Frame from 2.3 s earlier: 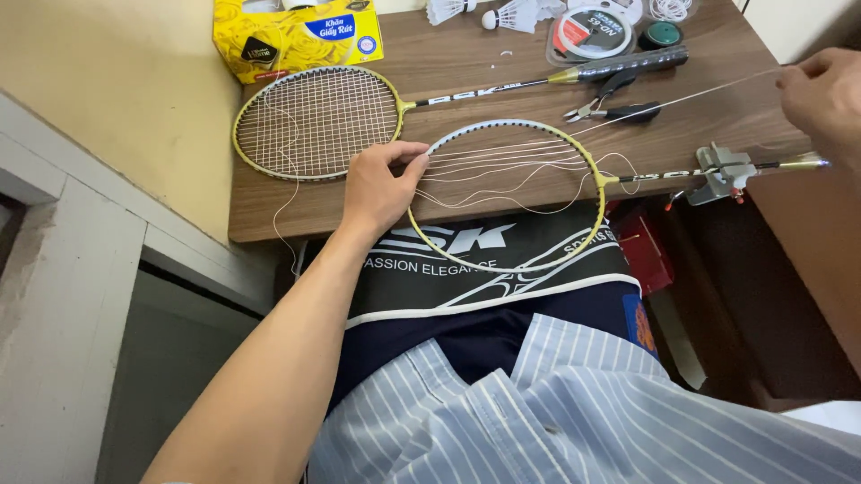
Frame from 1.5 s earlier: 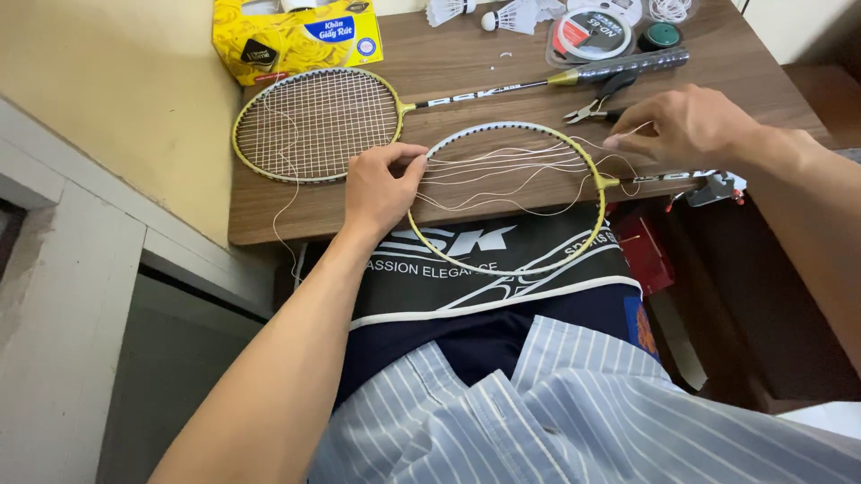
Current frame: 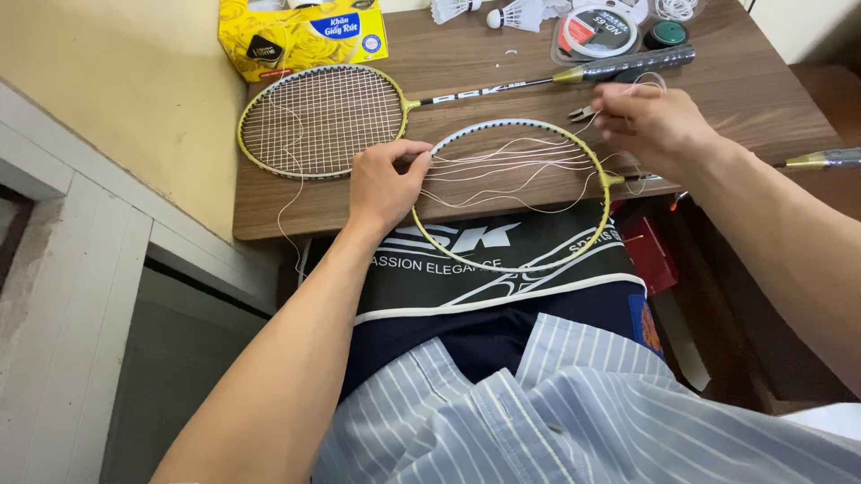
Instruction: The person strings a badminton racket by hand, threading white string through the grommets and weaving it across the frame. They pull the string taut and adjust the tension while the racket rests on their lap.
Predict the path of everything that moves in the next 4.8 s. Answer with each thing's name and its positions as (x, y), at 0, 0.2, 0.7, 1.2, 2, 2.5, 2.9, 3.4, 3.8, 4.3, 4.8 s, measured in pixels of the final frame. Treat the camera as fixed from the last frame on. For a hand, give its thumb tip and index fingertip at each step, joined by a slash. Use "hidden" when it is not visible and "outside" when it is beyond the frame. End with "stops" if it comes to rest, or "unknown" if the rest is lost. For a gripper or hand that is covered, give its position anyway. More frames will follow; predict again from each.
left hand: (427, 155)/(428, 147) (428, 156)/(429, 147) (428, 156)/(427, 147) (429, 155)/(428, 150) (429, 155)/(428, 150) (428, 156)/(426, 150) (428, 155)/(428, 149) (427, 155)/(428, 150) (418, 163)/(417, 154) (391, 196)/(390, 191) (434, 201)/(413, 161)
right hand: (608, 94)/(597, 96) (611, 123)/(614, 115) (645, 120)/(660, 109) (682, 60)/(653, 68) (624, 116)/(624, 106) (624, 87)/(623, 101) (616, 89)/(623, 100) (631, 96)/(636, 100) (630, 94)/(627, 103) stops

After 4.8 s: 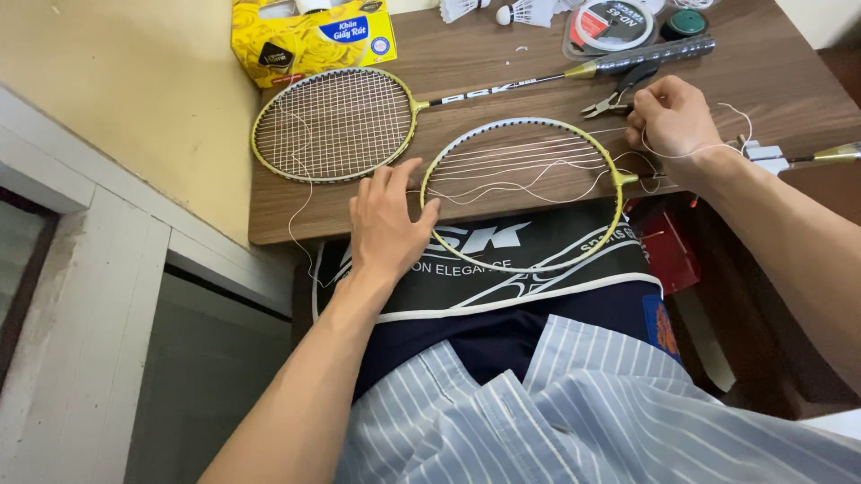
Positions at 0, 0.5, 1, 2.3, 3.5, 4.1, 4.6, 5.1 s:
left hand: (439, 203)/(418, 164) (432, 204)/(418, 173) (410, 197)/(412, 188) (378, 217)/(376, 204) (371, 222)/(372, 220) (383, 217)/(381, 218) (383, 216)/(380, 217) (371, 198)/(382, 204)
right hand: (639, 95)/(636, 103) (644, 98)/(642, 105) (643, 91)/(637, 101) (644, 89)/(635, 99) (653, 87)/(645, 96) (682, 68)/(675, 84) (738, 81)/(734, 103) (734, 94)/(750, 93)

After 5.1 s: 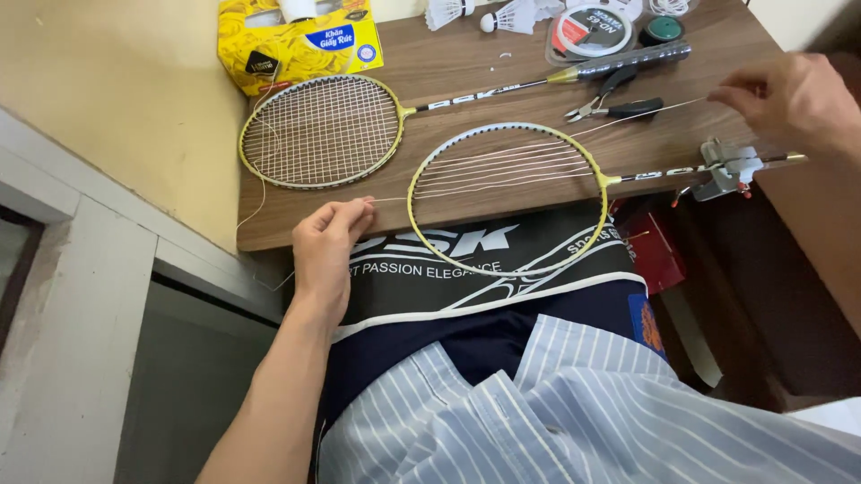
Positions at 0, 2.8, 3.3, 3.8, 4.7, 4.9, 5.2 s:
left hand: (360, 203)/(372, 209) (382, 196)/(394, 205) stops

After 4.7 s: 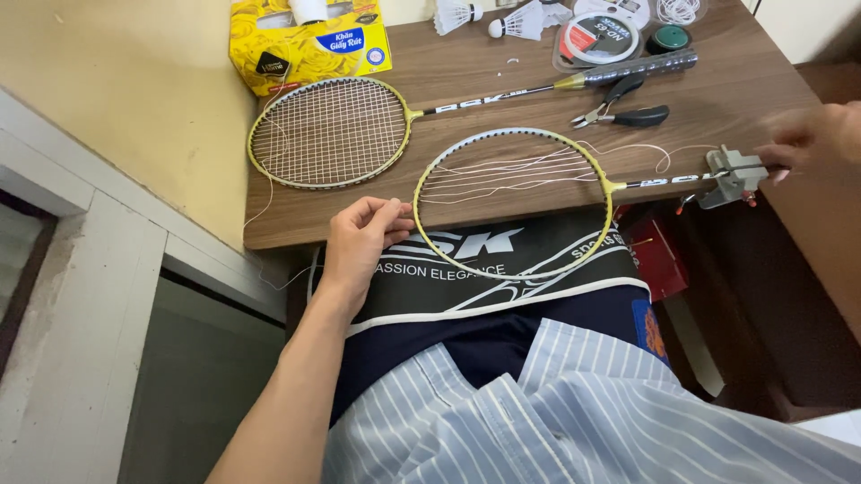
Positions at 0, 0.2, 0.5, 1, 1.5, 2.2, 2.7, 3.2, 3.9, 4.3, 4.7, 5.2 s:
left hand: (394, 200)/(406, 211) (392, 201)/(403, 212) (392, 202)/(403, 212) (393, 201)/(404, 211) (393, 202)/(404, 211) (394, 202)/(405, 211) (395, 202)/(404, 211) (394, 205)/(405, 214) (414, 208)/(390, 192) (470, 202)/(458, 183) (523, 242)/(524, 222) (483, 235)/(482, 220)
right hand: (762, 154)/(771, 160) (760, 164)/(769, 174) (764, 158)/(769, 156) (758, 152)/(756, 149) (761, 148)/(766, 155) (762, 158)/(762, 157) (801, 143)/(800, 145) (735, 132)/(745, 117) (761, 161)/(769, 162) (760, 158)/(759, 149) (768, 164)/(756, 162) (775, 190)/(796, 185)

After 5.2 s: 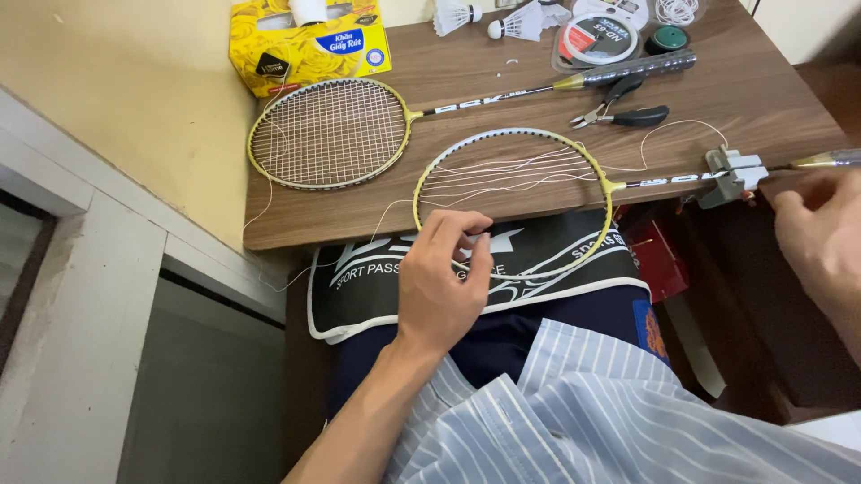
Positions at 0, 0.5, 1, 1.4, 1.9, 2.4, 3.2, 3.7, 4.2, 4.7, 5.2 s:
left hand: (485, 239)/(485, 224) (447, 240)/(446, 226) (446, 239)/(443, 226) (445, 238)/(444, 227) (444, 239)/(443, 228) (439, 225)/(437, 214) (421, 207)/(416, 203) (432, 211)/(417, 166) (427, 210)/(415, 175) (432, 209)/(417, 185) (421, 203)/(414, 190)
right hand: (778, 194)/(799, 189) (759, 184)/(738, 195) (763, 182)/(736, 190) (768, 182)/(743, 185) (763, 187)/(746, 188) (765, 247)/(772, 250) (577, 139)/(565, 130) (588, 142)/(591, 137) (599, 139)/(600, 139) (600, 92)/(583, 120) (590, 108)/(583, 121)

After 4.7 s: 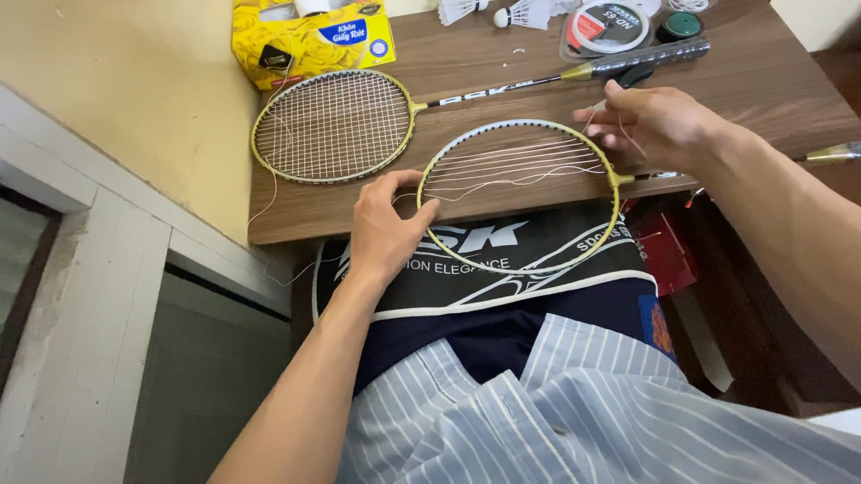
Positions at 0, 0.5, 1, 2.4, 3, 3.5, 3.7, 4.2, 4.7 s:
left hand: (435, 205)/(420, 180) (424, 198)/(418, 186) (395, 197)/(398, 190) (398, 200)/(394, 197) (425, 164)/(423, 163) (432, 161)/(434, 168) (431, 163)/(434, 171) (432, 150)/(430, 160) (437, 151)/(434, 165)
right hand: (610, 83)/(591, 112) (599, 100)/(592, 113) (606, 118)/(589, 122) (599, 131)/(596, 137) (596, 134)/(600, 154) (605, 142)/(609, 137) stops

